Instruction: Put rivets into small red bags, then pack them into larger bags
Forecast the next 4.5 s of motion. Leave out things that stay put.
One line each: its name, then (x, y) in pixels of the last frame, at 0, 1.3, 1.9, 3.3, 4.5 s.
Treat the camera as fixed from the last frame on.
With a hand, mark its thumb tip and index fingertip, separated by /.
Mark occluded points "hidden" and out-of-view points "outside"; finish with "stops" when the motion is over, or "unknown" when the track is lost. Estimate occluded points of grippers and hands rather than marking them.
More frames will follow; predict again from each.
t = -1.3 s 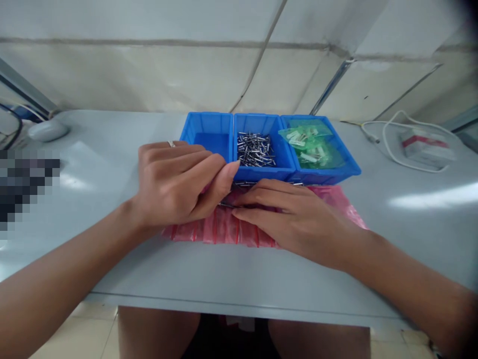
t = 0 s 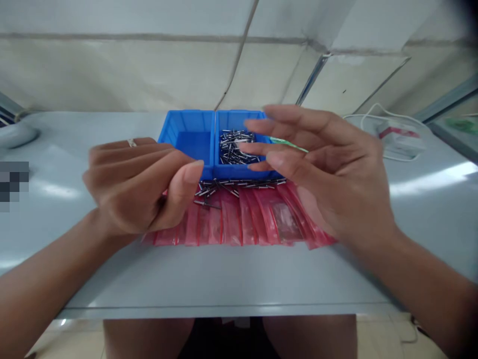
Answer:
left hand: (187, 163)/(189, 184) (210, 169)/(183, 200) (209, 173)/(189, 200) (210, 176)/(190, 199) (210, 171)/(188, 198)
right hand: (267, 158)/(268, 111) (227, 212)/(212, 212) (224, 213)/(205, 214) (220, 212)/(216, 217) (218, 212)/(217, 215)

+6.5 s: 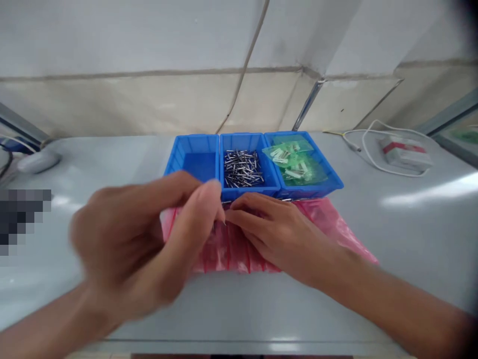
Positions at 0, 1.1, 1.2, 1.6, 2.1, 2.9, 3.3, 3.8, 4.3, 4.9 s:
right hand: (239, 219)/(224, 220) (260, 183)/(258, 170) (268, 176)/(263, 152) (263, 217)/(243, 217) (267, 214)/(248, 211) unknown

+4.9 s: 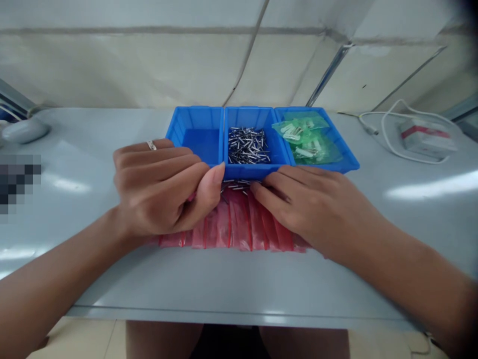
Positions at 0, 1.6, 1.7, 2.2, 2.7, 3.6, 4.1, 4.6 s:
metal rivet: hidden hidden hidden hidden (256, 183) (271, 126) hidden hidden
left hand: (214, 165)/(190, 197) (208, 163)/(208, 185) (213, 167)/(209, 188) (217, 164)/(199, 194) (244, 185)/(236, 176) (219, 178)/(199, 201) (219, 174)/(197, 204) (222, 173)/(196, 204)
right hand: (273, 191)/(261, 194) (285, 157)/(274, 135) (270, 179)/(250, 181) (256, 199)/(241, 199) (262, 175)/(270, 177) (297, 136)/(295, 120) (284, 188)/(265, 190) (272, 191)/(254, 191)

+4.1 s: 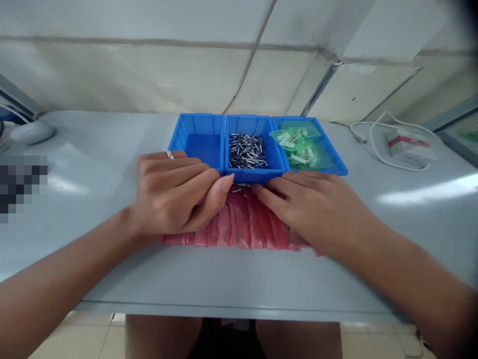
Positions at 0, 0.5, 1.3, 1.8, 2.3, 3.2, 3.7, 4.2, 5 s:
metal rivet: hidden (244, 195) (250, 185) (267, 142) hidden hidden hidden hidden hidden
left hand: (221, 177)/(201, 204) (224, 176)/(200, 204) (234, 188)/(232, 184) (220, 182)/(201, 208) (216, 177)/(199, 207) (223, 176)/(199, 206) (243, 184)/(246, 174) (229, 177)/(228, 177) (213, 163)/(211, 185)
right hand: (280, 191)/(263, 193) (269, 194)/(253, 193) (273, 177)/(262, 179) (297, 151)/(289, 133) (260, 198)/(245, 197) (259, 196)/(241, 192) (263, 189)/(261, 166) (271, 179)/(276, 173) (275, 189)/(270, 199)

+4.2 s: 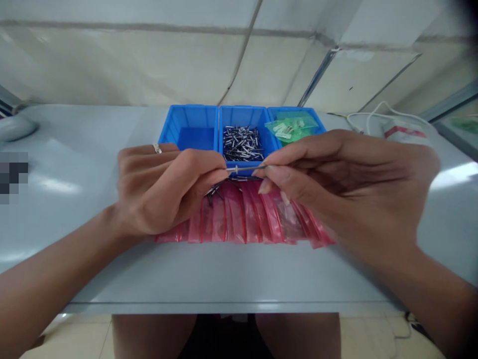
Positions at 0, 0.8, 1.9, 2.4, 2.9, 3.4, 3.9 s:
left hand: (221, 169)/(220, 169) (204, 155)/(203, 179) unknown
right hand: (264, 170)/(271, 162) (271, 181)/(266, 193) (267, 175)/(275, 160) (265, 170)/(274, 152) (289, 147)/(284, 129) (261, 190)/(239, 186) (259, 174)/(242, 176)

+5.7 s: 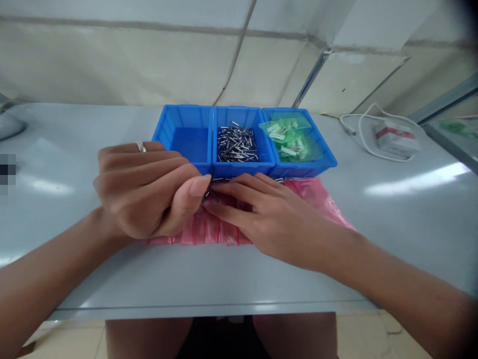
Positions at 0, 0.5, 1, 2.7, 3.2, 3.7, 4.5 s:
metal rivet: hidden hidden hidden hidden (206, 201) (225, 178) (256, 130)
left hand: (190, 176)/(189, 191) (203, 169)/(182, 201) (205, 168)/(178, 200) (201, 165)/(186, 192) unknown
right hand: (234, 208)/(210, 205) (228, 215)/(213, 216) (231, 207)/(221, 215) (266, 160)/(245, 143) (226, 210)/(207, 211) (245, 175)/(234, 183) (282, 135)/(285, 121)

